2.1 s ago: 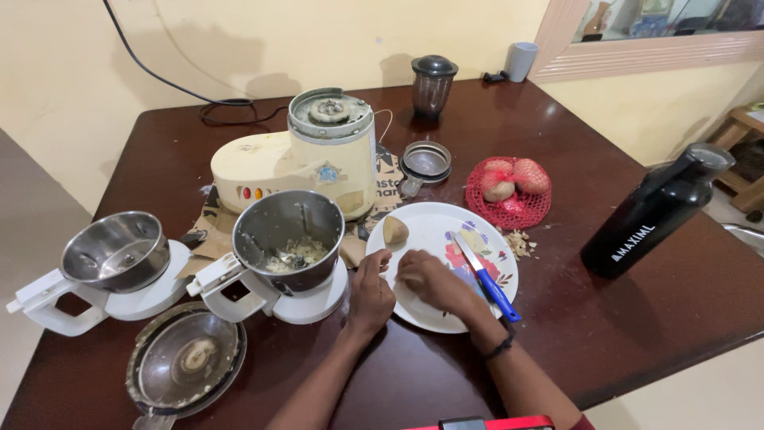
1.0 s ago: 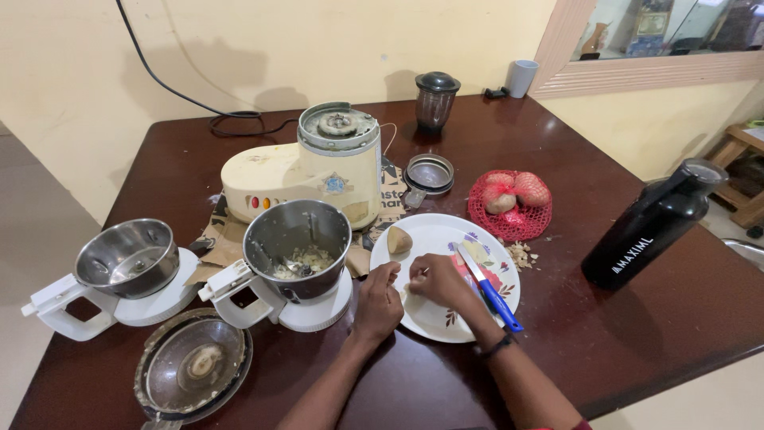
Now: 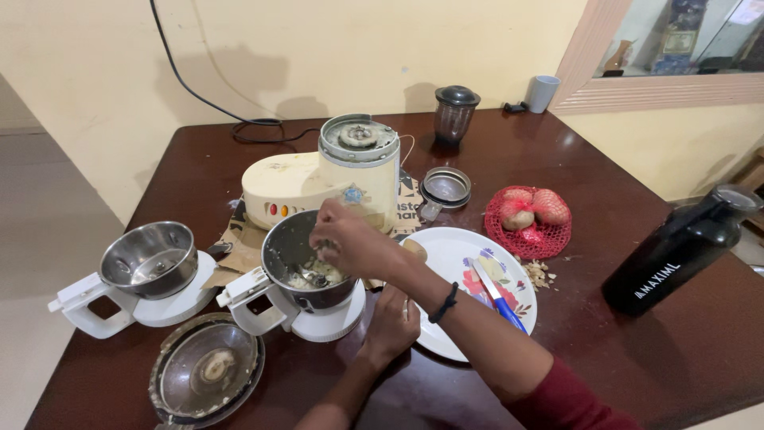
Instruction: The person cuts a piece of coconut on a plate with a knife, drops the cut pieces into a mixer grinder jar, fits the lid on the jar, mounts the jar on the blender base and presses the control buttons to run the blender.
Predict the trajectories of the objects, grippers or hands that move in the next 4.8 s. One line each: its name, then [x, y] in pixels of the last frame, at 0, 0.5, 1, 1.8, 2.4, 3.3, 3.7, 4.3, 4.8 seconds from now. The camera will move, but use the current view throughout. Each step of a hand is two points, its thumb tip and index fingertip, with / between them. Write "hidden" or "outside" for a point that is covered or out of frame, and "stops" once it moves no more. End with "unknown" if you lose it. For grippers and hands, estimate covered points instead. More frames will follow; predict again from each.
handful of pale chopped pieces: [428, 308] [428, 308] [428, 308] [428, 308] [421, 304] [421, 299] [441, 298] [416, 297] [406, 228]
left hand: [412, 302]/[416, 286] [411, 301]/[415, 287] [393, 303]/[405, 282] [394, 298]/[407, 281] [395, 301]/[408, 283] [400, 297]/[410, 284] [400, 295]/[412, 283] [396, 298]/[409, 282] [410, 304]/[416, 287]
right hand: [323, 253]/[316, 244] [328, 259]/[312, 255] [431, 251]/[428, 246] [442, 312]/[440, 290] [425, 308]/[423, 301] [422, 304]/[419, 301] [439, 311]/[431, 292] [426, 311]/[427, 304] [390, 238]/[390, 231]

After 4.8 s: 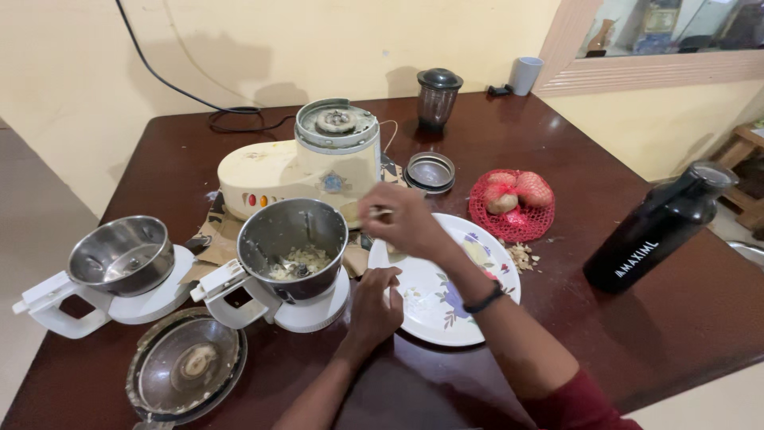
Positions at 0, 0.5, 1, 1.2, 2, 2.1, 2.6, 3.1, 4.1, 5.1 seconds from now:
handful of pale chopped pieces: [380, 214] [304, 247] hidden hidden hidden hidden hidden hidden hidden hidden
pinch of pale chopped bits: [413, 294] [413, 294] [413, 294] [413, 294] [407, 292] [405, 292] [438, 249] [305, 240] hidden hidden
left hand: [391, 290]/[397, 273] [398, 288]/[397, 282] [383, 287]/[393, 271] [379, 284]/[389, 269] [382, 283]/[388, 268] [381, 284]/[389, 269] [381, 285]/[387, 269] [388, 283]/[388, 270] [389, 287]/[387, 267] [187, 339]/[162, 308]
right hand: [367, 224]/[366, 217] [306, 243]/[289, 241] [416, 231]/[413, 235] [422, 283]/[420, 282] [414, 297]/[407, 297] [413, 298]/[408, 299] [424, 260]/[423, 258] [305, 245]/[294, 237] [316, 236]/[299, 231] [333, 216]/[323, 209]

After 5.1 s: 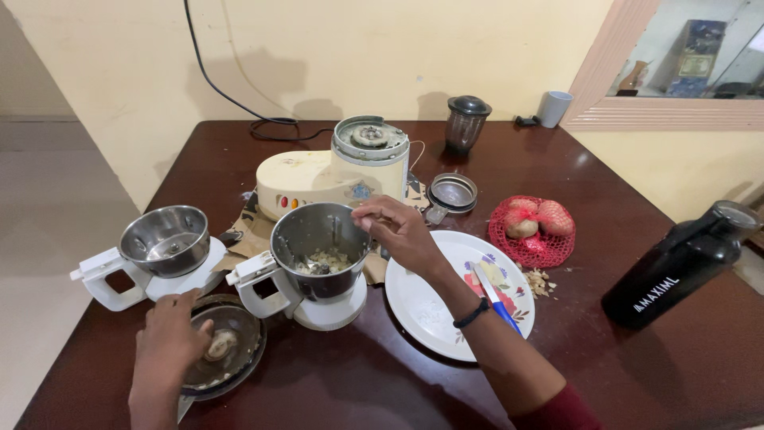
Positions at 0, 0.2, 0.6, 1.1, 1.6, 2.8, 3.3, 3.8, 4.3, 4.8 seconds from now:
steel mixer jar with white handle and base: [320, 265] [320, 265] [320, 265] [320, 265] [320, 265] [324, 269] [342, 275] [348, 274] [353, 278] [359, 281]
clear domed jar lid with tab: [218, 346] [219, 349] [214, 343] [136, 289] [335, 214] [403, 214] [387, 222] stops
left hand: [215, 326]/[196, 295] [201, 316]/[193, 304] [188, 308]/[186, 302] [55, 266]/[55, 268] [276, 208]/[265, 201] [290, 247]/[286, 255] [311, 273]/[284, 253] [357, 309]/[344, 299] [411, 339]/[392, 305] [420, 332]/[429, 300]
right hand: [365, 223]/[356, 216] [370, 224]/[359, 217] [379, 227]/[366, 221] [394, 233]/[381, 223] [426, 248]/[389, 229] [404, 257]/[410, 229] [392, 265]/[399, 235] [399, 265]/[406, 224] [408, 263]/[404, 218] [426, 251]/[407, 206]

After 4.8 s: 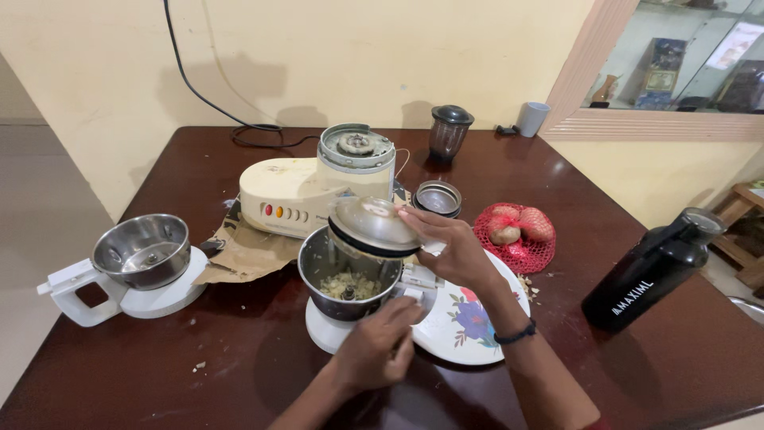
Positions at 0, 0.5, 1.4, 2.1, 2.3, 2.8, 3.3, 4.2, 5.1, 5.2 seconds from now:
steel mixer jar with white handle and base: [350, 287] [352, 297] [352, 297] [352, 297] [352, 297] [352, 297] [352, 297] [357, 297] [356, 272] [357, 259]
clear domed jar lid with tab: [376, 225] [355, 250] [352, 252] [354, 246] [355, 246] [353, 255] [352, 257] [356, 257] [357, 227] [364, 210]
left hand: [411, 336]/[420, 304] [312, 242]/[297, 216] [318, 242]/[315, 220] [321, 243]/[317, 221] [322, 244]/[317, 221] [321, 254]/[315, 230] [328, 260]/[316, 231] [347, 270]/[323, 228] [317, 269]/[309, 220] [307, 259]/[302, 215]
right hand: [415, 255]/[397, 211] [415, 270]/[375, 235] [402, 274]/[394, 248] [405, 268]/[396, 238] [408, 268]/[398, 240] [402, 276]/[391, 252] [410, 301]/[413, 252] [412, 293]/[419, 261] [442, 218]/[431, 229] [448, 205]/[433, 211]

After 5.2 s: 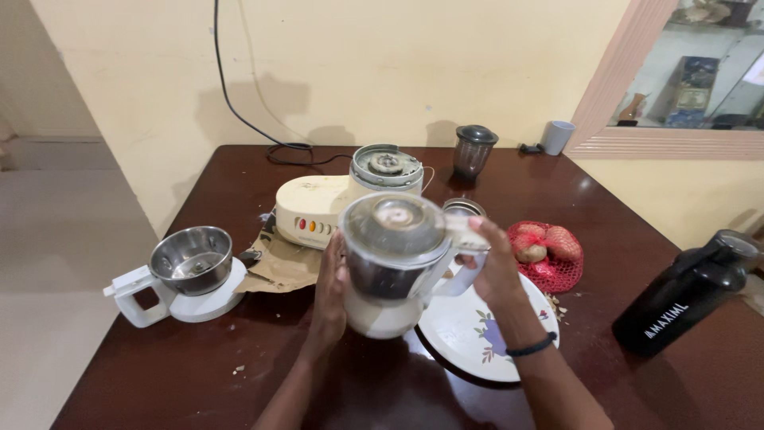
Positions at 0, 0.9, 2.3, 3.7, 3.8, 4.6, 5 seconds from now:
steel mixer jar with white handle and base: [389, 272] [410, 109] [388, 116] stops
clear domed jar lid with tab: [395, 226] [417, 47] [391, 65] [389, 71] stops
left hand: [342, 272]/[335, 230] [372, 286]/[352, 249] [376, 292]/[360, 254] [306, 242]/[303, 228] [317, 246]/[310, 228] [324, 262]/[315, 226] [323, 264]/[316, 231]
right hand: [477, 223]/[461, 228] [497, 48]/[489, 63] [450, 73]/[450, 95] stops

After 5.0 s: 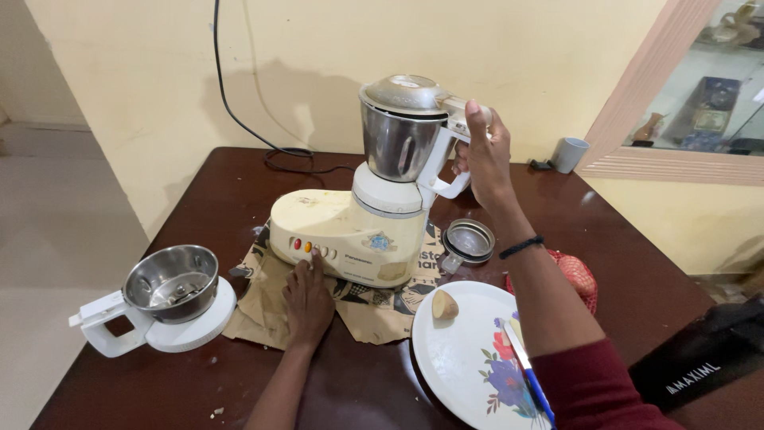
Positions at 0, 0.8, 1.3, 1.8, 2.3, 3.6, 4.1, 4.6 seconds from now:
left hand: [319, 289]/[314, 253] [319, 287]/[312, 251] [322, 288]/[309, 252] [321, 288]/[310, 258] [325, 286]/[322, 259] [330, 285]/[330, 257] stops

